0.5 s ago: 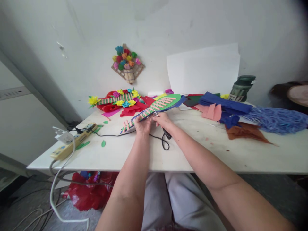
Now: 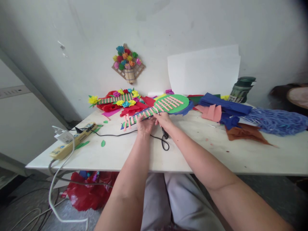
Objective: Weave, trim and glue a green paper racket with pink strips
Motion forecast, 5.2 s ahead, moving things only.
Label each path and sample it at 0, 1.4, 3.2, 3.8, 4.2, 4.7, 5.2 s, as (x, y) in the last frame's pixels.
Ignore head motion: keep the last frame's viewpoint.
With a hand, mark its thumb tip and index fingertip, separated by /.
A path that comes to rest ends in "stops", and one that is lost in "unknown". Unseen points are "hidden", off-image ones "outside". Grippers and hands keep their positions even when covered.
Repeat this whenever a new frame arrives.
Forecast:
green paper racket with pink strips: (156, 108) (158, 107) (150, 106) (149, 106) (148, 107) (147, 109) (144, 110)
black-handled scissors: (162, 126) (162, 125) (186, 115) (182, 119) stops
left hand: (145, 114)/(150, 110) (151, 112)/(153, 112) (142, 113)/(139, 112) (148, 113)/(146, 112) (149, 113)/(148, 112) (146, 111)/(147, 111) (144, 111)/(145, 111)
right hand: (153, 113)/(154, 119) (156, 111)/(156, 115) (179, 100)/(183, 105) (175, 108)/(179, 109) (175, 108)/(179, 109) (173, 109)/(177, 110) (174, 105)/(177, 108)

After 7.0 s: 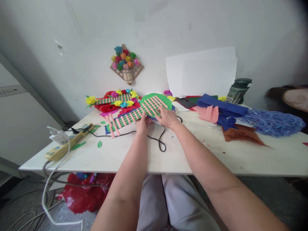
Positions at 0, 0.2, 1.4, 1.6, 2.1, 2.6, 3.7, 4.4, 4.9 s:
black-handled scissors: (177, 118) (177, 118) (164, 121) (164, 121) (164, 121) (164, 121) (174, 120) (176, 122) (177, 121)
left hand: (146, 112)/(146, 112) (144, 112)/(144, 112) (143, 112)/(142, 112) (143, 112)/(142, 112) (143, 112)/(142, 112) (143, 112)/(142, 112) (148, 116)/(146, 115) (151, 115)/(149, 117) (155, 118)/(150, 116)
right hand: (157, 115)/(158, 110) (157, 114)/(157, 112) (155, 118)/(156, 118) (154, 119)/(156, 118) (154, 119)/(156, 118) (155, 118)/(157, 118) (157, 117)/(156, 114) stops

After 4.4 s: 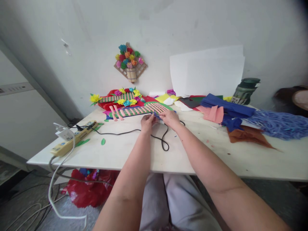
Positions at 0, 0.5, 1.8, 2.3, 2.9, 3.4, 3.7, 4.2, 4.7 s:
black-handled scissors: (179, 121) (180, 121) (179, 121) (175, 128) (179, 126) (177, 128) (176, 128) (178, 123) (179, 124)

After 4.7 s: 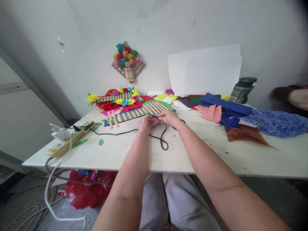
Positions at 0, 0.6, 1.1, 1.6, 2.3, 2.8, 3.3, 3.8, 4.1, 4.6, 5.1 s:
green paper racket with pink strips: (144, 111) (144, 110) (144, 112) (144, 111) (145, 111) (145, 107) (159, 97) (174, 85) (167, 86) (147, 111) (146, 113)
black-handled scissors: (177, 123) (175, 126) (175, 127) (177, 123) (179, 124) (181, 122) (187, 119) (192, 116) (190, 117) (184, 120) (183, 120)
white hot glue gun: hidden hidden hidden hidden (158, 121) (158, 121) (157, 118) (142, 118) (137, 122) (132, 124) (132, 124)
left hand: (152, 117)/(154, 116) (153, 117)/(155, 116) (153, 117)/(156, 116) (155, 116)/(156, 115) (156, 116)/(153, 111) (158, 114)/(152, 106) (154, 122)/(150, 113) (139, 122)/(138, 116) (142, 115)/(136, 108) (157, 117)/(149, 106) (158, 116)/(154, 109)

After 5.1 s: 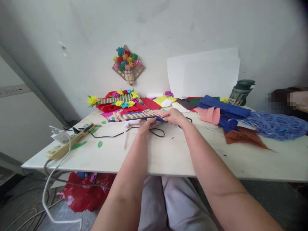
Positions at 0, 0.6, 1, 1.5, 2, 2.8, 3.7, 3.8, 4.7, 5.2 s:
left hand: (156, 118)/(153, 112) (156, 118)/(153, 111) (154, 116)/(151, 110) (152, 116)/(149, 110) (152, 116)/(150, 111) (153, 116)/(151, 110) (152, 115)/(149, 109) (152, 115)/(148, 109) stops
right hand: (163, 120)/(162, 118) (162, 120)/(161, 118) (162, 119)/(161, 116) (164, 119)/(165, 118) (161, 119)/(163, 119) (161, 119)/(163, 119) (161, 118)/(164, 119) (162, 118)/(165, 119) (157, 117)/(159, 120) (155, 113)/(158, 119)

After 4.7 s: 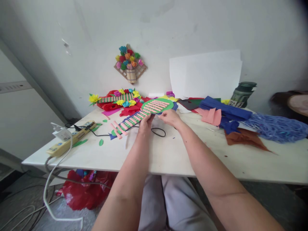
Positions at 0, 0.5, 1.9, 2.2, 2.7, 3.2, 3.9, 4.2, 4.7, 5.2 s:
green paper racket with pink strips: (143, 113) (144, 112) (144, 113) (144, 114) (144, 113) (143, 113) (141, 113) (135, 111) (115, 109) (102, 113)
black-handled scissors: hidden hidden (178, 122) (178, 121) (178, 120) (179, 120) (167, 122) (176, 122) (180, 128) (180, 128)
white hot glue gun: (131, 126) (131, 126) (131, 126) (131, 126) (131, 126) (131, 126) (131, 126) (131, 126) (131, 126) (122, 123)
left hand: (151, 114)/(148, 109) (152, 115)/(148, 108) (152, 116)/(148, 109) (151, 115)/(148, 109) (152, 115)/(149, 109) (150, 116)/(148, 110) (148, 114)/(144, 108) (141, 112)/(137, 106) (120, 108)/(115, 103) (106, 112)/(104, 107)
right hand: (158, 116)/(161, 120) (157, 113)/(159, 118) (158, 116)/(160, 118) (158, 118)/(160, 117) (159, 117)/(161, 116) (159, 117)/(161, 117) (160, 121)/(162, 123) (166, 122)/(168, 123) (151, 121)/(152, 118) (132, 124)/(132, 119)

